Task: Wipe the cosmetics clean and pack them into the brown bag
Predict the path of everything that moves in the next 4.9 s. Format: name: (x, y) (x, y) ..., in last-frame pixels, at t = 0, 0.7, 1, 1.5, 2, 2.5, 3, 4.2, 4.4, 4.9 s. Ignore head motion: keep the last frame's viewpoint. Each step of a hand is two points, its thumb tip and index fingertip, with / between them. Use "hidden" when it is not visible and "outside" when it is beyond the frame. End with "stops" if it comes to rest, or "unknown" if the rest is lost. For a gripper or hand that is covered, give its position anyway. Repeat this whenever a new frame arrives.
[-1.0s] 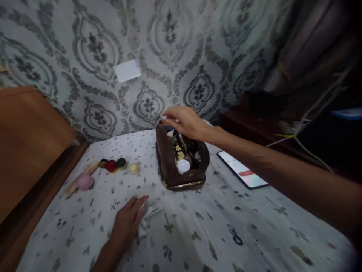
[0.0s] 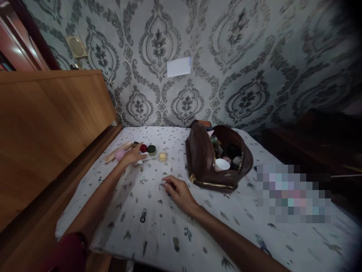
pink cosmetic jar: (119, 154) (119, 154) (119, 154) (119, 154) (123, 154) (161, 186) hidden (159, 185) (159, 186) (164, 184)
red jar with gold lid: (143, 148) (145, 156) (143, 156) (145, 159) stops
white wipe: (144, 157) (144, 164) (140, 166) (134, 164) (146, 173) (160, 184) (171, 191) (155, 185) (154, 187) (154, 191)
left hand: (146, 155)/(142, 143) (140, 166)/(144, 152) (138, 168)/(143, 156) (132, 166)/(136, 161) (126, 155)/(122, 150) (163, 188)/(163, 177) (166, 189)/(171, 179) (165, 197)/(156, 169) (165, 198)/(156, 174) (163, 194)/(154, 183)
right hand: (165, 184)/(162, 183) (164, 184)/(162, 186) (165, 185)/(161, 186) (166, 186)/(162, 187) (166, 187)/(161, 187) (159, 197)/(159, 174) (159, 197)/(161, 190) (159, 197)/(161, 182) (159, 198)/(162, 183) (161, 194)/(165, 179)

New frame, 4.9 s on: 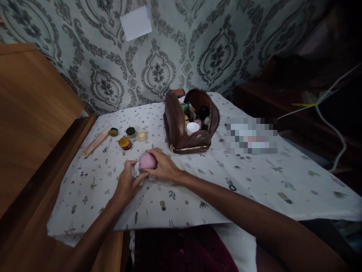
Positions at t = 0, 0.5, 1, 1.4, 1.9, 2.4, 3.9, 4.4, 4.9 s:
pink cosmetic jar: (148, 161) (148, 166) (146, 166) (147, 162) (150, 158) (147, 167) (152, 155) stops
white wipe: (136, 170) (143, 168) (136, 168) (136, 166) (144, 164) (139, 165) (142, 162) stops
left hand: (145, 170)/(136, 163) (145, 170)/(147, 164) (137, 158)/(136, 169) (137, 159)/(139, 157) (141, 171)/(149, 165) (139, 161)/(144, 159) (142, 161)/(144, 150) stops
right hand: (143, 170)/(145, 156) (144, 176)/(143, 162) (144, 177)/(142, 161) (142, 173)/(143, 154) (146, 168)/(146, 151) (145, 176)/(143, 160) (146, 167)/(149, 151) (147, 162)/(153, 152) (148, 164)/(151, 150)

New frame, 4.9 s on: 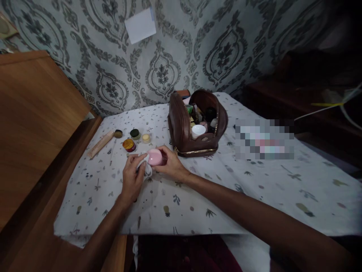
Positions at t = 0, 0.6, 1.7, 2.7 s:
pink cosmetic jar: (156, 157) (154, 163) (225, 83) (214, 81)
white wipe: (146, 167) (148, 165) (151, 162) hidden
left hand: (144, 163)/(148, 155) (148, 159)/(153, 153) (157, 145)/(153, 152) unknown
right hand: (151, 167)/(154, 153) (152, 171)/(153, 160) (217, 86)/(224, 82) (208, 80)/(211, 82)

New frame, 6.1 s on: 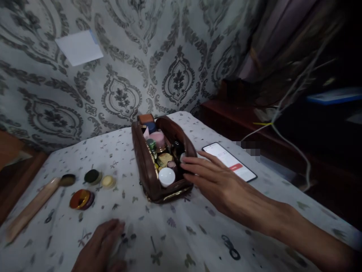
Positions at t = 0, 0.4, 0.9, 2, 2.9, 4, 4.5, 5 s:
red jar with gold lid: (82, 200) (82, 200) hidden (125, 237) (133, 215) (127, 217) (131, 217) (133, 218)
white wipe: hidden hidden hidden (120, 226) (113, 235) (112, 232) (116, 231) (116, 232)
right hand: (198, 183)/(177, 182) (169, 247)/(145, 264) (128, 235)/(115, 242) (117, 270)/(120, 203) (125, 244)/(126, 214) (122, 248)/(124, 218) (127, 224)/(129, 213) (121, 238)/(125, 216)

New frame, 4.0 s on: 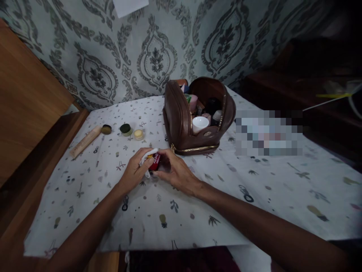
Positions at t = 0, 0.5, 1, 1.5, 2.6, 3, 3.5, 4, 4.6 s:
red jar with gold lid: (154, 161) (157, 161) (160, 161) (157, 162) (160, 161) (158, 161) (159, 160) (163, 162) (157, 165)
white wipe: (147, 159) (151, 159) (151, 160) (151, 159) (144, 176) (145, 168) (147, 161) (154, 161) (144, 171)
left hand: (153, 157)/(156, 151) (160, 167)/(160, 149) (158, 165)/(160, 150) (151, 157)/(160, 151) (152, 154)/(159, 162) (158, 164)/(157, 153) (157, 163)/(151, 154) (151, 173)/(157, 156) (143, 168)/(152, 156)
right hand: (154, 172)/(155, 155) (161, 154)/(160, 152) (157, 160)/(157, 153) (155, 165)/(158, 148) (154, 172)/(156, 148) (154, 173)/(155, 147) (155, 171)/(155, 157) (156, 174)/(153, 157) (155, 174)/(153, 157)

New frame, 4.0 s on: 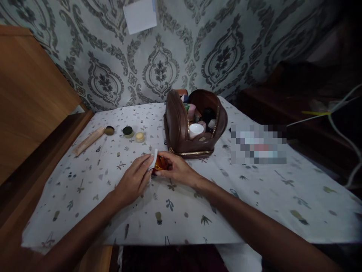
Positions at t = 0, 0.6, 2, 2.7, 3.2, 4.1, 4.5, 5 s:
white wipe: (153, 161) (144, 170) (146, 165) (145, 164) (147, 162) stops
left hand: (150, 171)/(157, 156) (143, 167)/(152, 157) (144, 170)/(150, 155) (142, 171)/(148, 156) (142, 173)/(150, 157) stops

